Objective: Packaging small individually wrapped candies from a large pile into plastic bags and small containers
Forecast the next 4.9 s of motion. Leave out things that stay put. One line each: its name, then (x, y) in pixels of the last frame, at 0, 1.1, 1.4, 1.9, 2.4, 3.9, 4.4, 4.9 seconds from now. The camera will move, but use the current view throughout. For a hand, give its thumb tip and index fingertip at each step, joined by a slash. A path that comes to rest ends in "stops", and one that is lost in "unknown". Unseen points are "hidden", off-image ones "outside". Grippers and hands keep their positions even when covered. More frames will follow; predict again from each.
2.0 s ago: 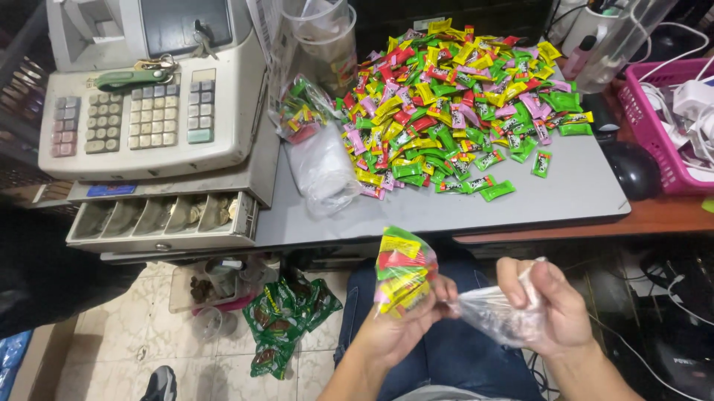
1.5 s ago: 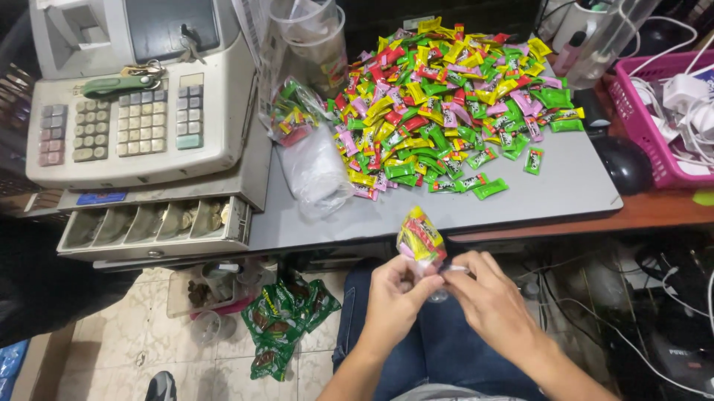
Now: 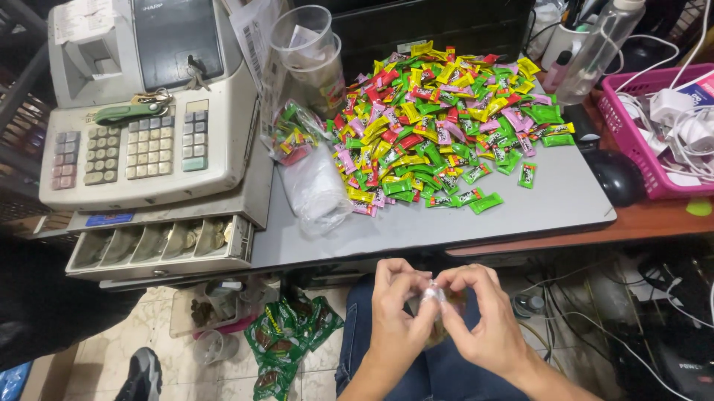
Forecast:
knotted clear bag of candies: (433, 312) (441, 312) (324, 165) (298, 141) stops
small clear plastic bag: hidden hidden hidden hidden hidden (325, 193) (372, 190) (405, 248)
left hand: (431, 293)/(429, 290) (443, 301)/(439, 299) (297, 152)/(320, 152) (326, 207)/(322, 203) (324, 204)/(305, 173) (326, 208)/(310, 174) (313, 216)/(310, 181) (345, 239)/(350, 228)
right hand: (443, 304)/(456, 296) (451, 255)/(446, 257) (385, 212)/(379, 206) (341, 201)/(334, 188) (333, 197)/(326, 191) (327, 207)/(332, 207) (432, 170)/(430, 174) (468, 227)/(491, 218)

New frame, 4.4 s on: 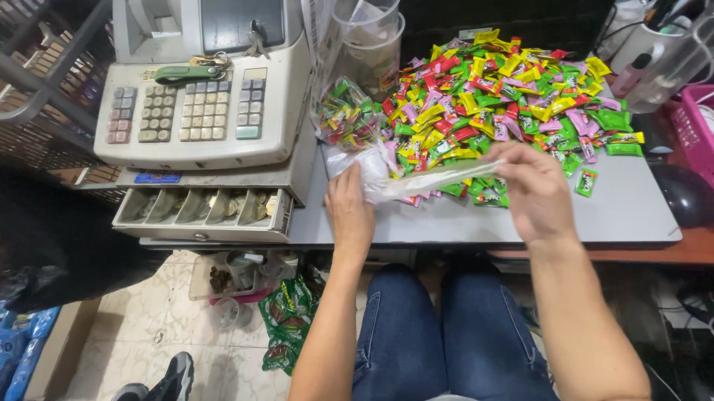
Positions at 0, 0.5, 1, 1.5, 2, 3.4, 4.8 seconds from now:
small clear plastic bag: (430, 180) (469, 245) (490, 300) (476, 288) (494, 265) (494, 269) (509, 260)
left hand: (357, 201)/(358, 164) (404, 228)/(412, 218) (491, 282)/(489, 243) (466, 267)/(452, 255) (424, 249)/(408, 229) (514, 297)/(498, 293) (490, 289)/(497, 295)
right hand: (499, 167)/(496, 171) (540, 231)/(569, 225) (501, 271)/(494, 249) (503, 305)/(509, 299) (590, 265)/(585, 248) (497, 302)/(514, 295) (523, 286)/(514, 237)

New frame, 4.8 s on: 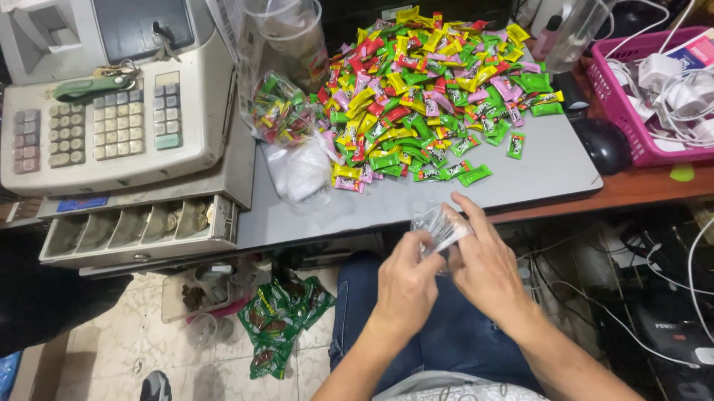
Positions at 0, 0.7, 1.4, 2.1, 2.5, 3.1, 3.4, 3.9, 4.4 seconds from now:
small clear plastic bag: (442, 231) (441, 246) (449, 250) (446, 257) (441, 242) (440, 233) (440, 234) (431, 233) (425, 231)
yellow wrapped candy: hidden hidden hidden hidden (473, 120) (428, 228) (433, 235) hidden hidden
yellow wrapped candy: hidden hidden hidden hidden hidden hidden hidden (438, 221) (424, 235)
left hand: (427, 261)/(432, 266) (430, 279)/(452, 240) (412, 270)/(440, 240) (414, 248)/(444, 252) (410, 230)/(436, 219) (425, 242)/(433, 208) (431, 240)/(431, 203) (438, 237)/(431, 199) (426, 243)/(421, 203)
right hand: (460, 253)/(445, 208) (456, 293)/(421, 237) (434, 167)/(419, 144) (435, 152)/(432, 143) (482, 128)/(477, 104) (461, 149)/(458, 136) (459, 137)/(447, 125) (450, 220)/(433, 206) (415, 120)/(403, 107)

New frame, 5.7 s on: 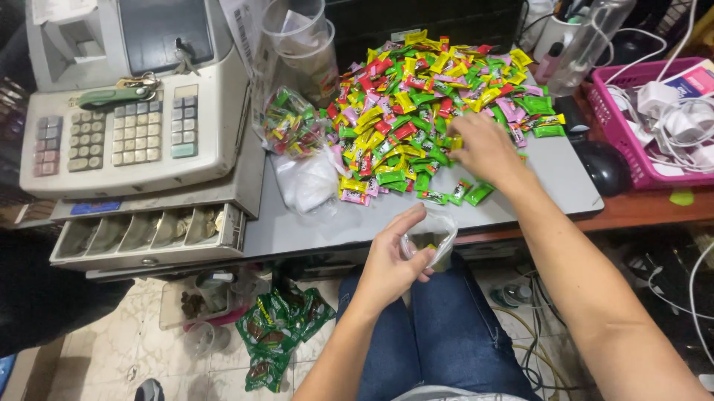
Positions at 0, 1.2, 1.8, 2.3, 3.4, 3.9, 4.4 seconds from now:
left hand: (432, 253)/(426, 216) (439, 250)/(430, 210) (430, 247)/(420, 209) stops
right hand: (450, 156)/(448, 138) (430, 231)/(417, 202) (450, 123)/(447, 112) (402, 147)/(395, 131) (441, 161)/(446, 148) (431, 166)/(429, 158) (417, 184)/(414, 169)

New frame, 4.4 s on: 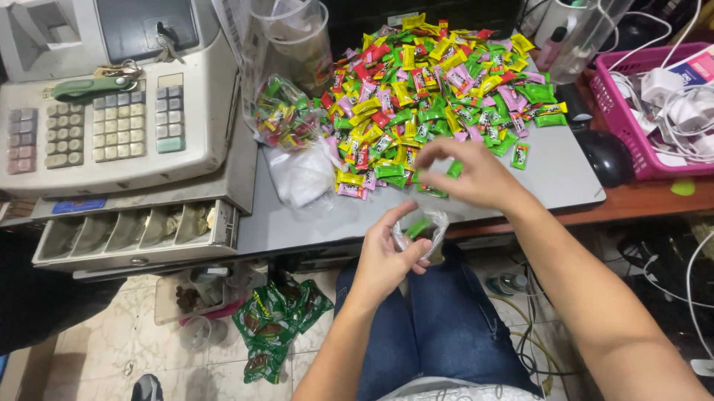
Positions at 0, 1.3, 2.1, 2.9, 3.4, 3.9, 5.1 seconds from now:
small clear plastic bag: (421, 235) (414, 236) (417, 236) (413, 235) (408, 236) (413, 235) (405, 238)
left hand: (430, 243)/(414, 204) (423, 247)/(407, 209) (426, 245)/(411, 208) (422, 245)/(407, 207) (417, 248)/(401, 211) (425, 246)/(406, 206) (415, 249)/(397, 209)
right hand: (417, 178)/(413, 162) (411, 175)/(399, 144) (424, 195)/(414, 179) (416, 157)/(410, 155) (404, 184)/(399, 162) (402, 219)/(391, 205) (381, 127)/(380, 112)

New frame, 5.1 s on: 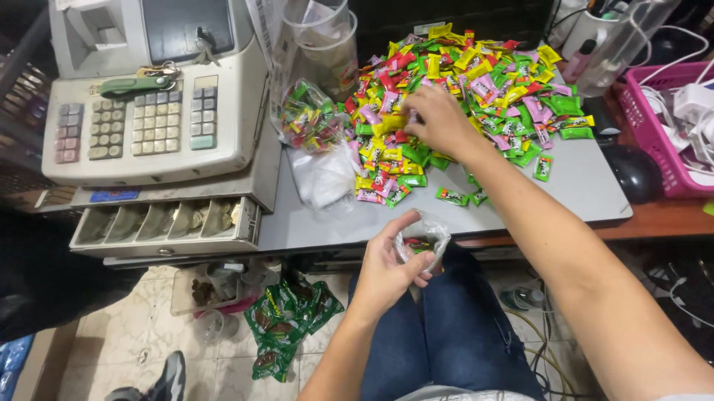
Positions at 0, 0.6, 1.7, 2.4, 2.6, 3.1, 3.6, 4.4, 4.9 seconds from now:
right hand: (404, 133)/(404, 118) (425, 163)/(416, 155) (431, 145)/(426, 130) (439, 136)/(427, 114) (432, 130)/(427, 116) (436, 173)/(438, 155) (442, 185)/(449, 164) (461, 177)/(458, 174) (411, 146)/(411, 123)

